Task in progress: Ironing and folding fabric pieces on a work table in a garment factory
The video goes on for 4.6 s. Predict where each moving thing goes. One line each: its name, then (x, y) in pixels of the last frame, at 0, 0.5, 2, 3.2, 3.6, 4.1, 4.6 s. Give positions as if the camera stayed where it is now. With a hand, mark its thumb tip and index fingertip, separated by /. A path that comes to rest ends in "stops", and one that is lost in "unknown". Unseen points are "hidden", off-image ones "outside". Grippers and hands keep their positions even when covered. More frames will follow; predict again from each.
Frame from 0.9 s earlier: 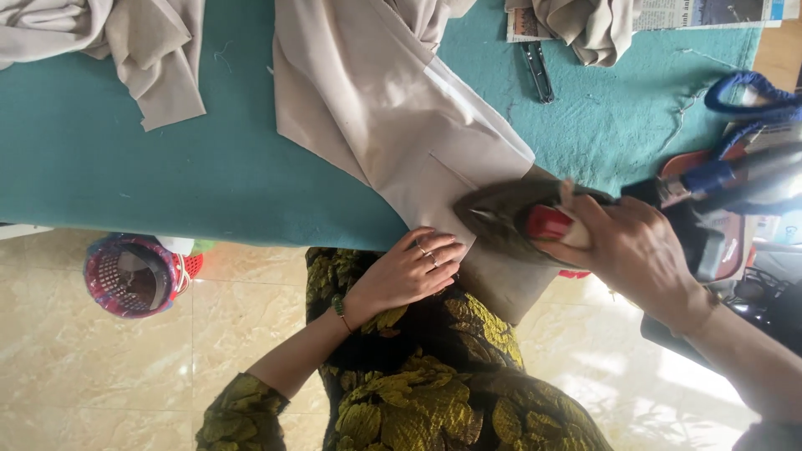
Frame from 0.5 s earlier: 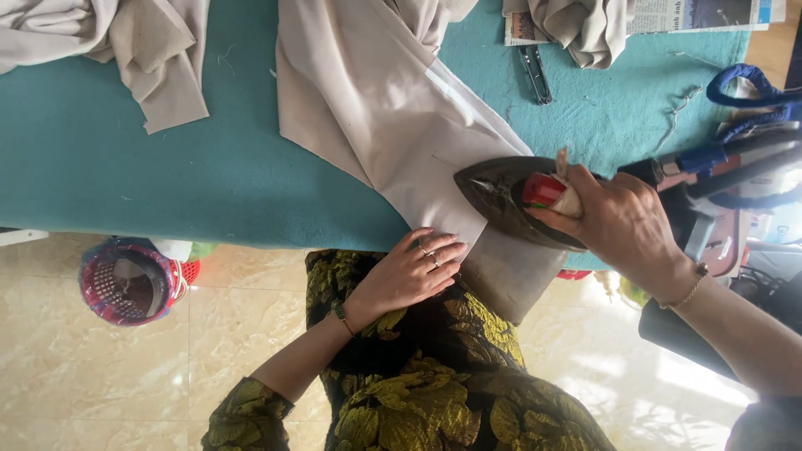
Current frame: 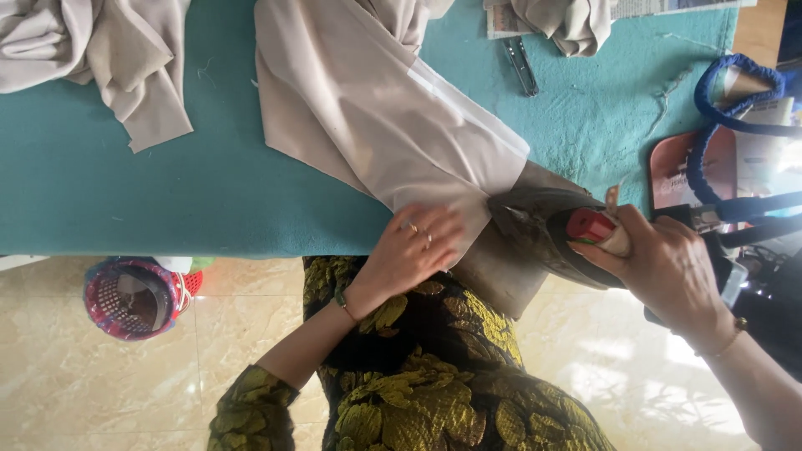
black steam iron with red handle: (597, 238) (598, 248) (543, 201) (657, 278) outside outside (789, 281)
left hand: (458, 247)/(465, 224) (446, 225)/(441, 176) (426, 229)/(414, 195) (469, 239)/(479, 190) (458, 232)/(462, 186) (479, 242)/(490, 205) (648, 246)/(659, 232)
right hand: (580, 251)/(612, 219) (577, 262)/(606, 223) (505, 199)/(538, 162) (641, 268)/(679, 254) outside outside outside

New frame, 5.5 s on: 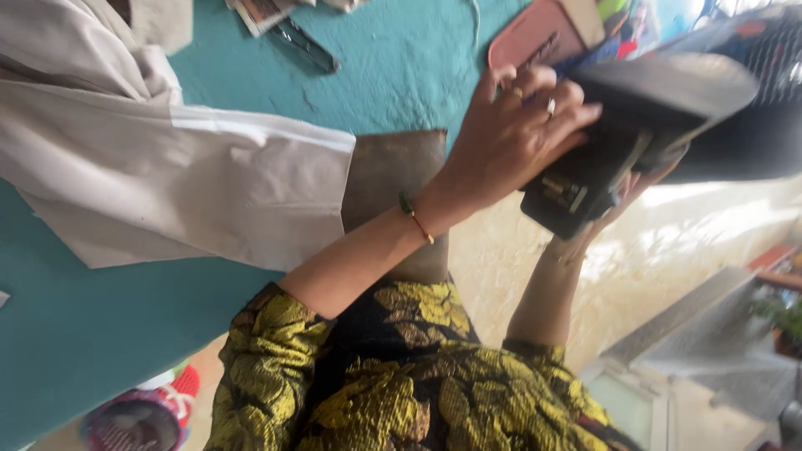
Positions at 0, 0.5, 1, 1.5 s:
black steam iron with red handle: (629, 132) (610, 165) (642, 156) (593, 109)
left hand: (585, 125)/(593, 101) (599, 131)/(598, 111) (520, 170)/(524, 123) (346, 250)/(302, 206)
right hand: (672, 152)/(653, 112) (649, 184)/(679, 174) (735, 171)/(732, 179) (584, 71)/(601, 58)

